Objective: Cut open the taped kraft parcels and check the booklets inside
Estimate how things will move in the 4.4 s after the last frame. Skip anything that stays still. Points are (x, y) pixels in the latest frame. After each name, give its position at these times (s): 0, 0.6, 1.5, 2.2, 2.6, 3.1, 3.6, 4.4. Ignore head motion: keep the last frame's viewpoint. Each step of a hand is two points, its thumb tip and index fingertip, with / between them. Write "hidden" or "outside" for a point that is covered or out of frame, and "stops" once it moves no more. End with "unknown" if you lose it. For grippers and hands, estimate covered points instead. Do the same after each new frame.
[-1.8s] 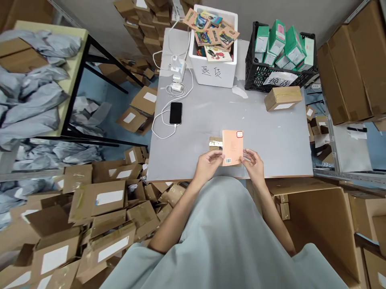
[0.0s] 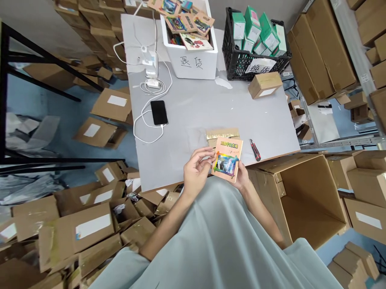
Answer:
small peach booklet with a colourful cover: (227, 159) (227, 149) (222, 148) (218, 148) (218, 148) (219, 149) (219, 152) (224, 155)
left hand: (211, 159)/(214, 156) (216, 149)/(217, 145) (209, 155)/(209, 154) (205, 152)/(205, 153) (202, 148)/(204, 152) (203, 149)/(204, 155) (208, 154)/(208, 157) (217, 157)/(215, 157)
right hand: (237, 160)/(221, 157) (235, 152)/(223, 149) (230, 154)/(228, 146) (230, 151)/(228, 148) (233, 152)/(229, 149) (232, 153)/(231, 150) (231, 154)/(230, 150) (230, 160)/(222, 151)

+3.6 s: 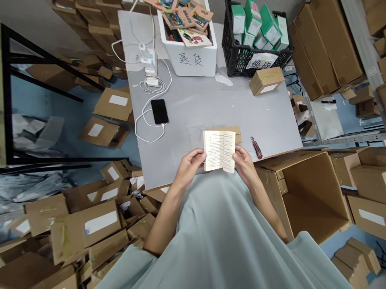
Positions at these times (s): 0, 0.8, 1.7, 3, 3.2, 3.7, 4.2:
left hand: (208, 153)/(209, 156) (218, 156)/(216, 156) (214, 157)/(214, 155) (210, 155)/(213, 153) (210, 155)/(213, 152) (212, 148)/(215, 147) (214, 146)/(216, 145)
right hand: (231, 153)/(230, 149) (230, 159)/(223, 149) (230, 161)/(222, 151) (234, 159)/(224, 151) (234, 158)/(224, 152) (236, 152)/(226, 149) (236, 150)/(226, 146)

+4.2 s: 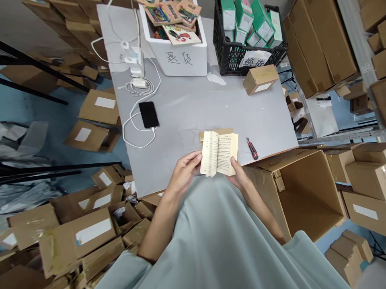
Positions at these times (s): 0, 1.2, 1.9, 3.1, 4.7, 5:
opened kraft box with taped flaps: (221, 132) (221, 132) (221, 132) (221, 132) outside hidden
small peach booklet with a colourful cover: (218, 154) (219, 157) (207, 152) (158, 20) stops
left hand: (204, 154)/(208, 152) (219, 169)/(219, 168) (198, 150)/(200, 145) (144, 45)/(139, 42) outside outside
right hand: (229, 157)/(219, 151) (212, 160)/(209, 156) unknown

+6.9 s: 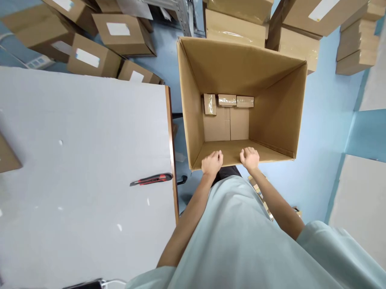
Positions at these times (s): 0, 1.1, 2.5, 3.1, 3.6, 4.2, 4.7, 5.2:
small taped kraft parcel: (227, 100) (227, 100) (224, 99) (224, 118) (230, 124) (210, 190) (121, 262) (116, 245)
small taped kraft parcel: (245, 102) (245, 102) (242, 100) (241, 112) (249, 119) (256, 135) (110, 220) (109, 221)
left hand: (220, 152)/(219, 159) (223, 130)/(221, 130) (227, 106)/(222, 93) (227, 126)/(221, 116) (236, 130)/(226, 123) (231, 192)/(189, 205) (134, 252)/(119, 269) (116, 246)/(113, 253)
right hand: (243, 150)/(242, 154) (241, 128)/(242, 122) (242, 104)/(245, 94) (239, 119)/(246, 110) (246, 125)/(255, 119) (263, 163)/(291, 118) (127, 239)/(101, 215) (117, 238)/(102, 222)

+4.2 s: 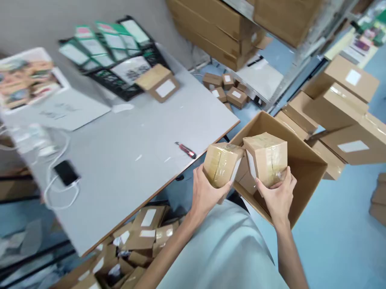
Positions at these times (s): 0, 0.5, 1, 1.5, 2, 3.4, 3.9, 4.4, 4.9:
small taped kraft parcel: (222, 166) (127, 172) (130, 165) (136, 164) stops
small taped kraft parcel: (266, 160) (160, 146) (147, 149) (153, 149) stops
small taped kraft parcel: (246, 147) (246, 147) (246, 147) (246, 147) (246, 147) (248, 147) (240, 166) (258, 150) (194, 171)
left hand: (227, 182)/(207, 163) (142, 172)/(121, 176) (134, 164)/(123, 168) (187, 158)/(192, 155) (245, 173)/(250, 168) (240, 155)/(239, 152) (240, 163)/(238, 161) (247, 162)/(243, 153) (173, 189)/(182, 175)
right hand: (259, 177)/(289, 163) (156, 159)/(169, 139) (145, 159)/(153, 146) (215, 168)/(219, 163) (247, 180)/(247, 177) (245, 155)/(245, 154) (243, 165)/(244, 163) (258, 165)/(261, 160) (210, 187)/(207, 173)

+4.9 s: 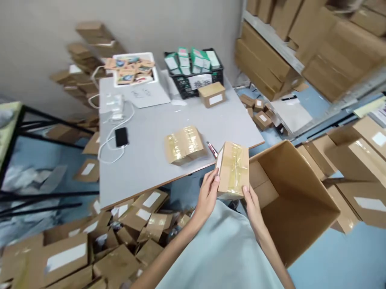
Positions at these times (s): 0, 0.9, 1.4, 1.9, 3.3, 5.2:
small taped kraft parcel: (177, 147) (177, 147) (175, 148) (170, 106) stops
small taped kraft parcel: (192, 141) (192, 141) (192, 140) (185, 101) stops
small taped kraft parcel: (232, 169) (147, 152) (156, 157) (154, 110) stops
long kraft parcel with a white label: (212, 95) (212, 95) (212, 95) (212, 95) (216, 107) (186, 149)
left hand: (218, 176)/(222, 169) (143, 164)/(147, 160) (156, 165)/(155, 166) (155, 118)/(151, 116) (211, 111)/(208, 111) (171, 165)/(170, 160)
right hand: (243, 185)/(239, 175) (149, 158)/(155, 155) (190, 150)/(202, 141) (190, 106)/(194, 104) (226, 102)/(229, 103) unknown

